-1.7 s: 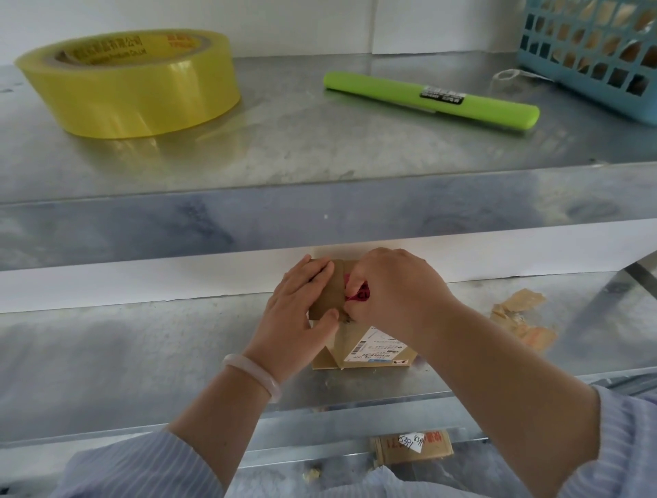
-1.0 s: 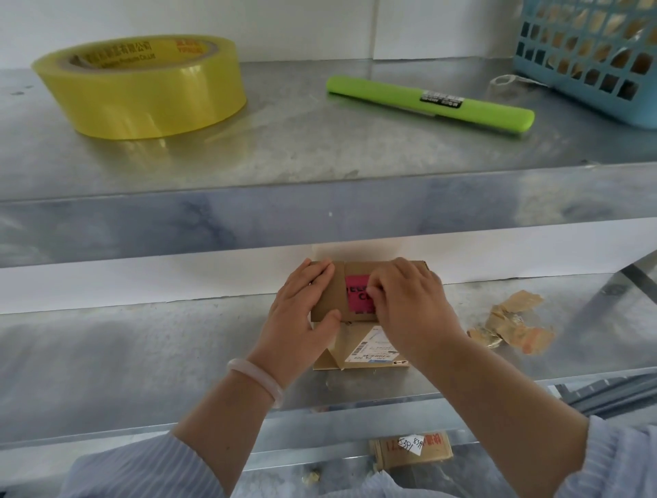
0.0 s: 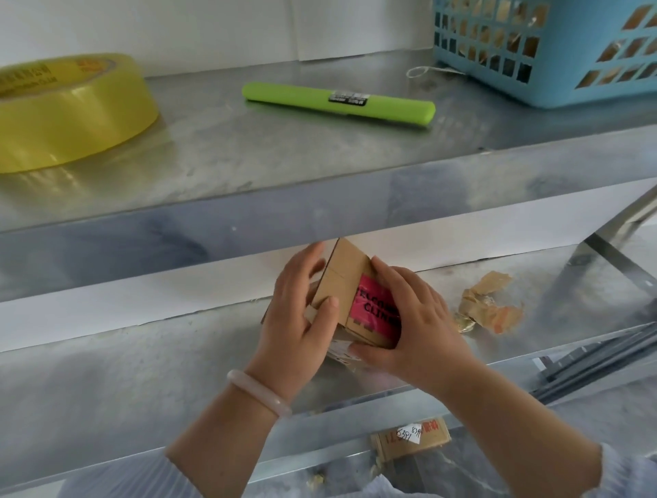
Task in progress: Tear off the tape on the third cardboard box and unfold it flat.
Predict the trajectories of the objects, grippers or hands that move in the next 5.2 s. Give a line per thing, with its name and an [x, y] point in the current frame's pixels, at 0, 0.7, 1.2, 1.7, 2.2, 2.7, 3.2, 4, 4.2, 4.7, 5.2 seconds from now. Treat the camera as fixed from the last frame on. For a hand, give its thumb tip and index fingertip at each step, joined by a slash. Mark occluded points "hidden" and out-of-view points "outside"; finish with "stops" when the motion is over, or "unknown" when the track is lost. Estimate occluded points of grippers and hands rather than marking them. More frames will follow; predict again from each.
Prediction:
small brown cardboard box with shipping label: [351, 308] [365, 310] [367, 309] [366, 311] [364, 310] [363, 313] [363, 312] [359, 307] [358, 307] [342, 307] [331, 312]
pink printed packing tape: [376, 308] [404, 306] [395, 306] [398, 294] [389, 297] [401, 291] [399, 291] [393, 288] [393, 296] [359, 292] [363, 299]
left hand: [334, 295]/[333, 246] [355, 294]/[359, 263] [357, 295]/[362, 262] [358, 295]/[363, 262] [359, 295]/[363, 259] [385, 304]/[380, 265] [380, 300]/[377, 264] [364, 293]/[365, 259] [353, 296]/[358, 263] [288, 289]/[299, 262] [354, 304]/[351, 267]
right hand: [350, 349]/[374, 255] [378, 310]/[383, 278] [380, 294]/[384, 289] [375, 303]/[385, 289] [391, 302]/[393, 298] [394, 298]/[395, 296] [405, 293]/[406, 305] [384, 296]/[383, 288] [388, 286]/[381, 262] [374, 340]/[402, 261] [360, 352]/[386, 253]

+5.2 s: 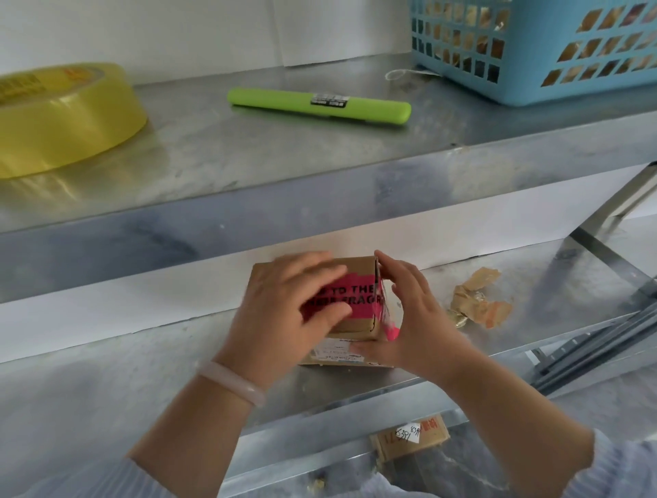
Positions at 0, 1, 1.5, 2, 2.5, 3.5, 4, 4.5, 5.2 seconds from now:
small brown cardboard box with shipping label: [323, 310] [317, 312] [312, 312] [305, 317] [300, 316] [308, 313] [312, 313] [300, 332] [303, 340]
pink printed packing tape: [354, 297] [352, 307] [345, 304] [336, 310] [326, 308] [383, 273] [356, 275] [334, 305] [333, 318]
left hand: [345, 301]/[342, 266] [334, 302]/[333, 275] [339, 300]/[329, 268] [323, 302]/[318, 265] [290, 303]/[291, 271] [377, 302]/[365, 286] [359, 264]/[360, 278] [330, 298]/[335, 299] [324, 306]/[327, 313]
right hand: [353, 348]/[376, 252] [346, 348]/[365, 275] [341, 345]/[358, 284] [326, 349]/[334, 287] [352, 305]/[369, 262] [401, 265]/[402, 263] [361, 293]/[361, 269] [339, 337]/[341, 285] [350, 343]/[346, 301]

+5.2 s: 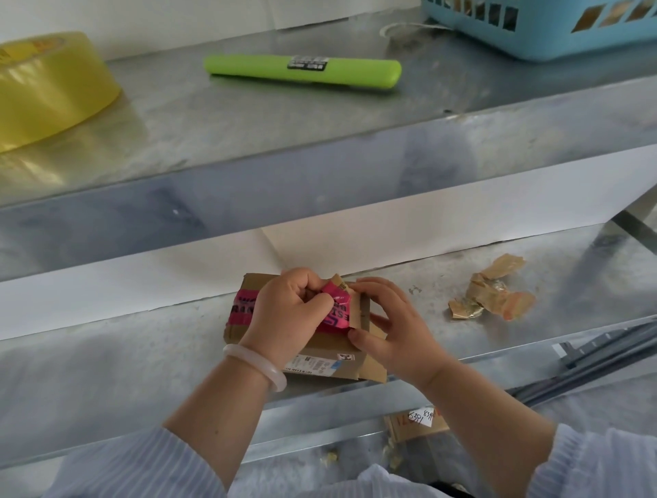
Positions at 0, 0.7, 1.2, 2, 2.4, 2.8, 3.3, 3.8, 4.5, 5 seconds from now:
small brown cardboard box with shipping label: [303, 327] [299, 326] [283, 326] [286, 330] [285, 329] [280, 327] stops
pink printed packing tape: [334, 305] [333, 309] [311, 305] [265, 285] [255, 287] [243, 291] [226, 294] [227, 303] [283, 316] [298, 317]
left hand: [325, 293]/[328, 300] [321, 296]/[324, 303] [300, 289]/[308, 291] [268, 289]/[273, 296] [263, 283]/[266, 281] [242, 286]/[256, 276] [230, 299]/[237, 288] [231, 299]/[226, 291] [300, 316]/[306, 295] [297, 311]/[299, 315]
right hand: [351, 332]/[349, 288] [356, 328]/[345, 296] [335, 322]/[325, 294] [329, 319]/[340, 301] [324, 317]/[313, 290] [297, 330]/[304, 278] [296, 333]/[305, 280] [294, 334]/[304, 282] [296, 348]/[310, 275] [300, 348]/[313, 275]

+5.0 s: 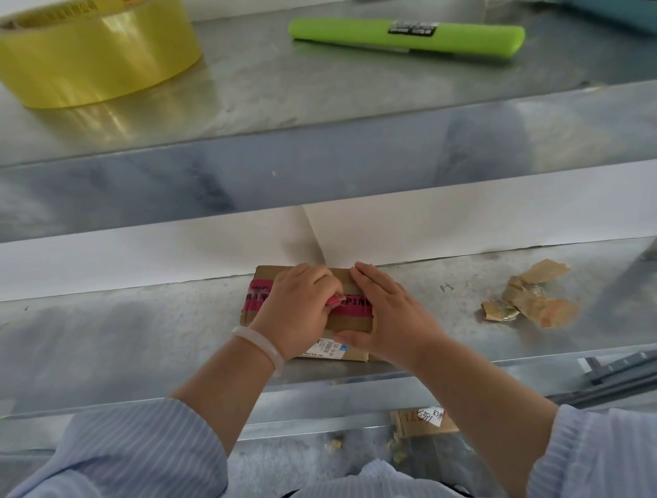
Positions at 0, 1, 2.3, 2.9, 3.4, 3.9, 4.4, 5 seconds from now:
pink printed packing tape: [333, 302] [296, 288] [278, 292] [280, 298] [258, 290] [258, 295] [263, 293] [235, 291]
left hand: [332, 295]/[334, 300] [304, 282]/[311, 286] [269, 281]/[283, 284] [292, 294]/[284, 269] [260, 286]/[255, 290] [270, 291]/[264, 290] [270, 291]/[264, 289] [226, 292]/[220, 294]
right hand: [334, 333]/[350, 262] [336, 335]/[346, 268] [311, 329]/[312, 283] stops

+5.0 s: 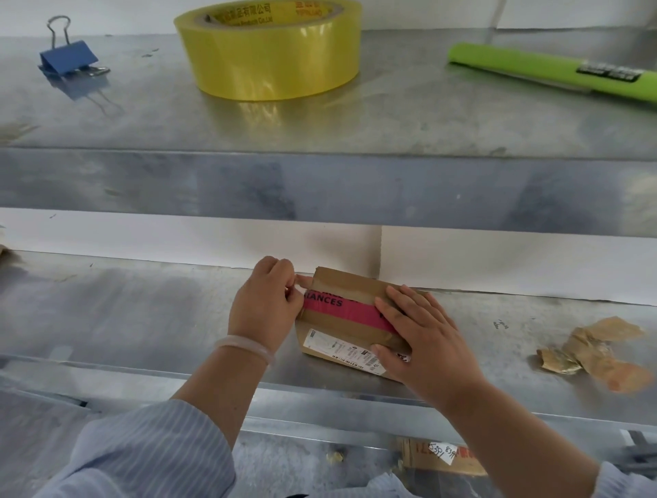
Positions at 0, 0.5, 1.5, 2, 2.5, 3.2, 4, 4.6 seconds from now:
small brown cardboard box with shipping label: [357, 324] [357, 323] [383, 322] [401, 328] [412, 319] [420, 299] [414, 298] [382, 293]
pink printed packing tape: [299, 289] [307, 292] [319, 285] [350, 296] [358, 298] [371, 272] [348, 262] hidden
left hand: [289, 288]/[286, 289] [315, 297]/[316, 271] [324, 272]/[334, 260] [360, 294]/[358, 276] [374, 290]/[381, 279] [367, 266]/[372, 263] [337, 264]/[338, 252] [314, 251]/[319, 239]
right hand: [372, 343]/[377, 297] [372, 343]/[378, 297] [416, 348]/[424, 301] [395, 338]/[416, 291] [386, 335]/[404, 261] [407, 335]/[443, 266] [415, 342]/[457, 268] [388, 334]/[415, 267]

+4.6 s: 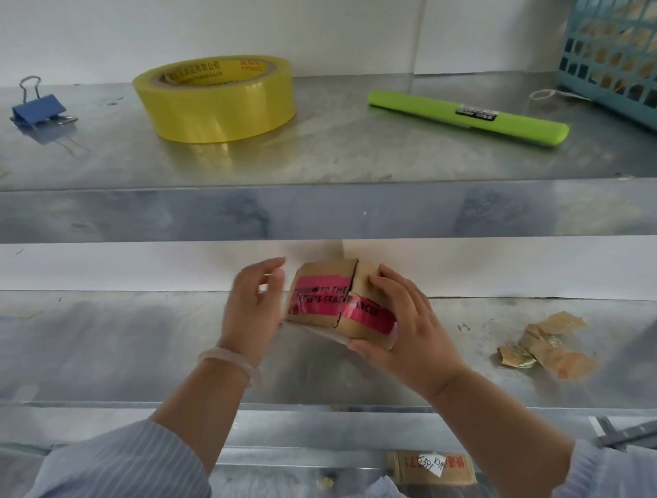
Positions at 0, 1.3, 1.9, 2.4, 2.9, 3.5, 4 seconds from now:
small brown cardboard box with shipping label: [344, 303] [364, 314] [371, 311] [372, 313] [382, 334] [382, 342] [390, 326]
left hand: [279, 269]/[284, 257] [313, 289]/[330, 305] [351, 331]/[327, 257] [341, 293]/[329, 259] [305, 344]/[328, 308] [341, 332]/[326, 296] [325, 307]/[311, 281]
right hand: [351, 340]/[372, 277] [392, 347]/[423, 345] [382, 334]/[405, 275] [396, 312]/[420, 288] [452, 359]/[440, 310] [434, 340]/[433, 318] [472, 309]/[478, 301]

